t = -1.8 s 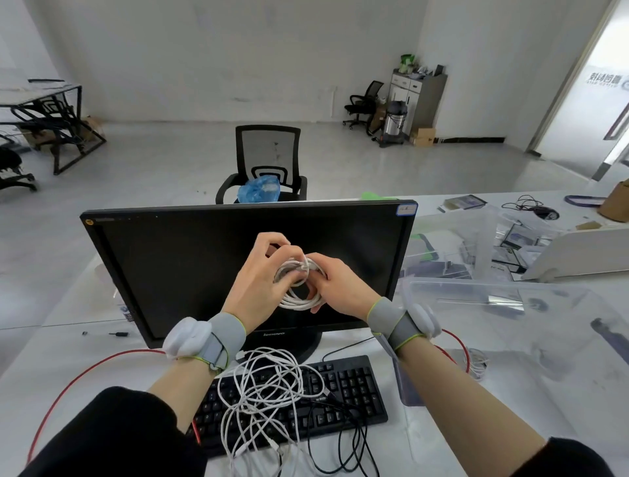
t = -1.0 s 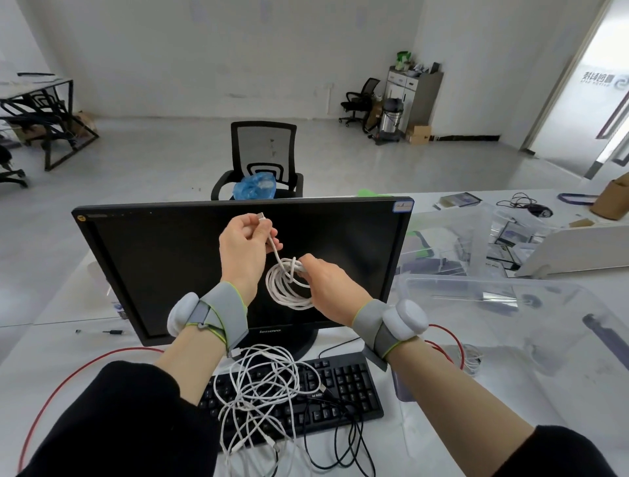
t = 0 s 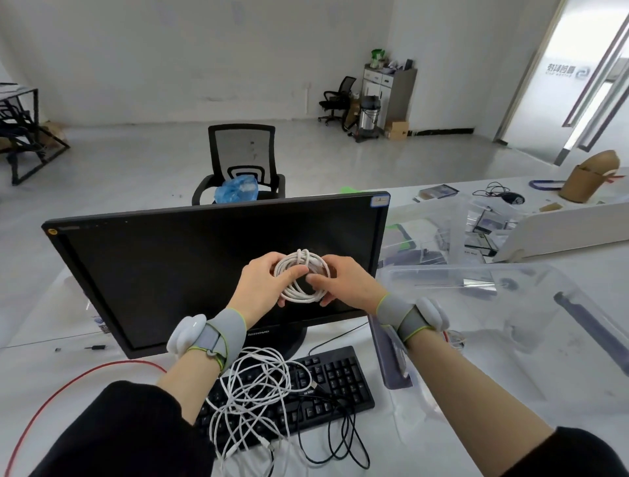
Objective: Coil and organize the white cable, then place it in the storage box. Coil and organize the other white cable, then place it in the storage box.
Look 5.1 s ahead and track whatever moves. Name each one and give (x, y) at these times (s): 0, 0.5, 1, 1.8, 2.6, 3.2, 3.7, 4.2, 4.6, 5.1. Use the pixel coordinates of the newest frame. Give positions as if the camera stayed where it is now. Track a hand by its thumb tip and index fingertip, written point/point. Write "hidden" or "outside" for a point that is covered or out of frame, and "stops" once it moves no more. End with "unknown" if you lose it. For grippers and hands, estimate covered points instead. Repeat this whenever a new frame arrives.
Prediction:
coiled white cable: (302, 276) (423, 274) (479, 333) (472, 345) (483, 330) stops
tangled white cable: (252, 398) (252, 398) (252, 398) (252, 398) (252, 398) (252, 398) (240, 390) (243, 370) (229, 369) (230, 363)
left hand: (306, 265)/(300, 267) (424, 258)/(411, 254) (480, 326)/(467, 322) (436, 334)/(429, 332) (417, 285)/(422, 287) (238, 360)/(247, 364) (234, 391)/(243, 376) (242, 385)/(244, 384) (254, 320)/(257, 323) (243, 324)/(249, 341)
right hand: (304, 273)/(306, 271) (427, 253)/(429, 273) (489, 328)/(492, 329) (484, 334)/(489, 333) (459, 272)/(463, 288) (283, 343)/(283, 345) (277, 365)/(281, 356) (260, 313)/(253, 321) (242, 284)/(232, 294) (272, 179)/(253, 188)

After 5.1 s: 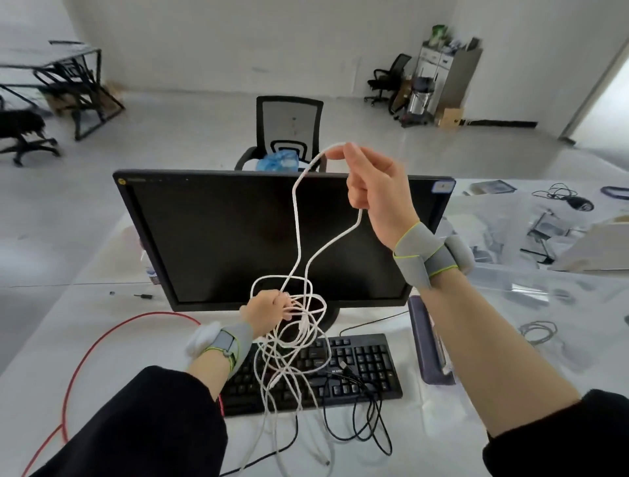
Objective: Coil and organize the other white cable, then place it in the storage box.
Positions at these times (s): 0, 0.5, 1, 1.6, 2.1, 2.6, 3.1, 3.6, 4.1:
tangled white cable: (290, 329) (288, 300) (290, 277) (306, 289) (297, 297) (297, 301) (293, 304) (297, 321) (302, 329)
left hand: (284, 295)/(290, 312) (296, 181)/(307, 198) (313, 129)/(322, 140) (314, 210)/(324, 221) (298, 260)/(298, 269) (298, 293)/(297, 299) (302, 263)/(298, 283) (299, 286)/(306, 298) (311, 308)/(307, 309)
right hand: (345, 147)/(324, 155) (355, 172)/(338, 182) (322, 197)/(312, 187) (342, 162)/(331, 182) (387, 144)/(371, 160) (378, 97)/(361, 117) (312, 208)/(309, 224) (345, 200)/(334, 229) (371, 187)/(357, 211)

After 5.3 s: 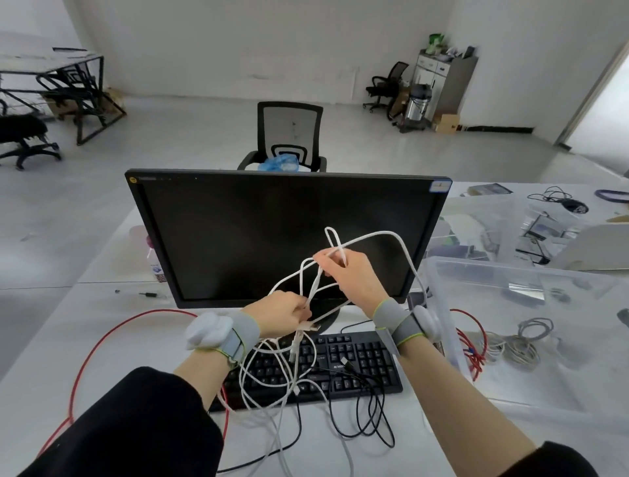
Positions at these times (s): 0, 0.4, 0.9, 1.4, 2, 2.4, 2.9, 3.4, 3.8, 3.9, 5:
tangled white cable: (300, 329) (302, 336) (300, 349) (302, 355) (301, 356) (301, 355) (305, 359) (306, 364) stops
left hand: (311, 308)/(299, 322) (315, 318)/(317, 319) (318, 337)/(292, 327) (314, 353)/(311, 348) (303, 349)/(297, 338) (305, 337)/(295, 332) (311, 359)/(303, 346) (310, 351)/(313, 346) (313, 344)/(300, 346) (313, 341)/(295, 345) (305, 300)/(294, 306)
right hand: (316, 255)/(312, 263) (345, 259)/(333, 267) (348, 281)/(339, 292) (372, 278)/(362, 286) (348, 273)/(337, 286) (334, 298)/(312, 311) (348, 298)/(339, 314) (372, 308)/(357, 317) (370, 312)/(354, 319) (371, 311)/(356, 318) (362, 302)/(348, 315)

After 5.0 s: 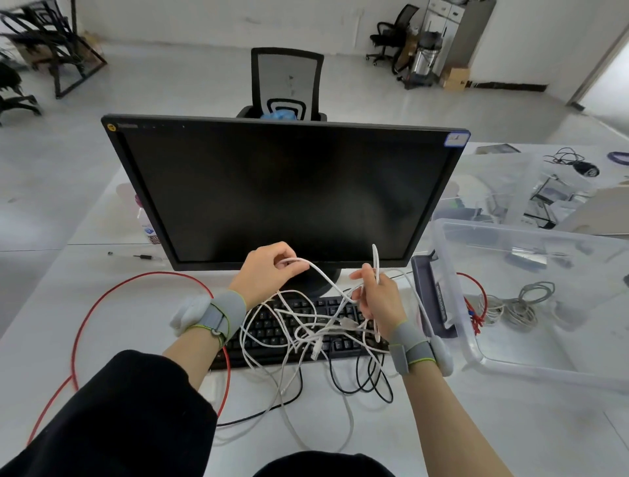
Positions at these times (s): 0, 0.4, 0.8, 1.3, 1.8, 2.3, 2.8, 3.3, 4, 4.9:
tangled white cable: (310, 327) (312, 328) (315, 318) (312, 308) (311, 313) (311, 320) (315, 316) (312, 317) (313, 314) (319, 313)
left hand: (306, 262)/(295, 268) (331, 253)/(327, 258) (315, 287)/(316, 283) (315, 268)/(317, 272) (313, 281)/(320, 302) (328, 267)/(326, 283) (315, 257)/(322, 246) (288, 228)/(289, 247) (277, 224)/(294, 230) (325, 269)/(320, 276)
right hand: (365, 265)/(352, 278) (366, 266)/(353, 278) (364, 248)/(350, 265) (364, 234)/(334, 257) (336, 258)/(334, 276) (339, 253)/(339, 276) (334, 248)/(331, 276) (335, 254)/(334, 281) (340, 245)/(340, 273) (353, 230)/(337, 249)

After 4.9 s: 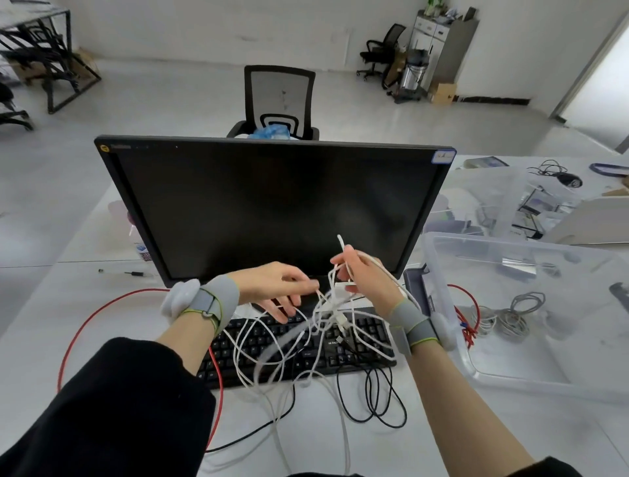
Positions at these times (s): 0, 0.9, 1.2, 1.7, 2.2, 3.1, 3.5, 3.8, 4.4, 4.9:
tangled white cable: (313, 329) (292, 310) (300, 303) (294, 271) (280, 278) (299, 283) (296, 289) (292, 290) (299, 296) (278, 292)
left hand: (318, 286)/(313, 292) (268, 287)/(280, 298) (285, 229)/(275, 217) (263, 178)/(274, 189) (317, 99)/(337, 118) (320, 103)/(336, 124) (306, 101)/(323, 117) (331, 90)/(348, 107) (265, 109)/(272, 132) (328, 17)/(341, 42)
right hand: (345, 246)/(330, 264) (361, 188)/(345, 197) (346, 149)/(326, 158) (342, 140)/(342, 152) (276, 251)/(272, 243) (283, 267)/(279, 239) (285, 271)/(278, 245) (288, 266)/(299, 240) (328, 276)/(301, 258) (272, 216)/(264, 229)

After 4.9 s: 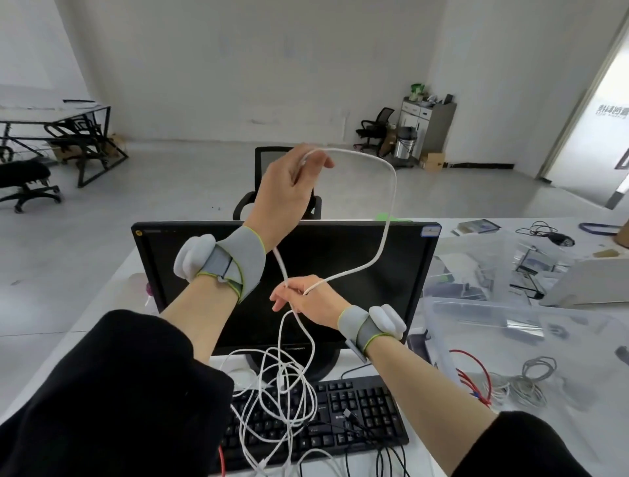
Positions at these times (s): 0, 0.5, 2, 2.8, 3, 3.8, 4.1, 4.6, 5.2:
tangled white cable: (285, 364) (318, 366) (303, 320) (301, 330) (304, 333) (304, 335) (302, 339) (304, 341) (307, 376)
left hand: (324, 149)/(335, 163) (311, 262)/(317, 241) (304, 227)/(311, 236) (304, 212)/(317, 227) (307, 210)/(322, 225) (295, 230)/(307, 244) (292, 228)/(304, 242) (291, 225)/(303, 240) (288, 184)/(297, 201)
right hand: (279, 289)/(273, 301) (339, 176)/(316, 194) (349, 221)/(339, 241) (333, 299)/(335, 308) (295, 321)/(294, 320) (309, 302)/(303, 309) (311, 308)/(302, 319) (286, 308)/(279, 311) (348, 345)/(341, 355)

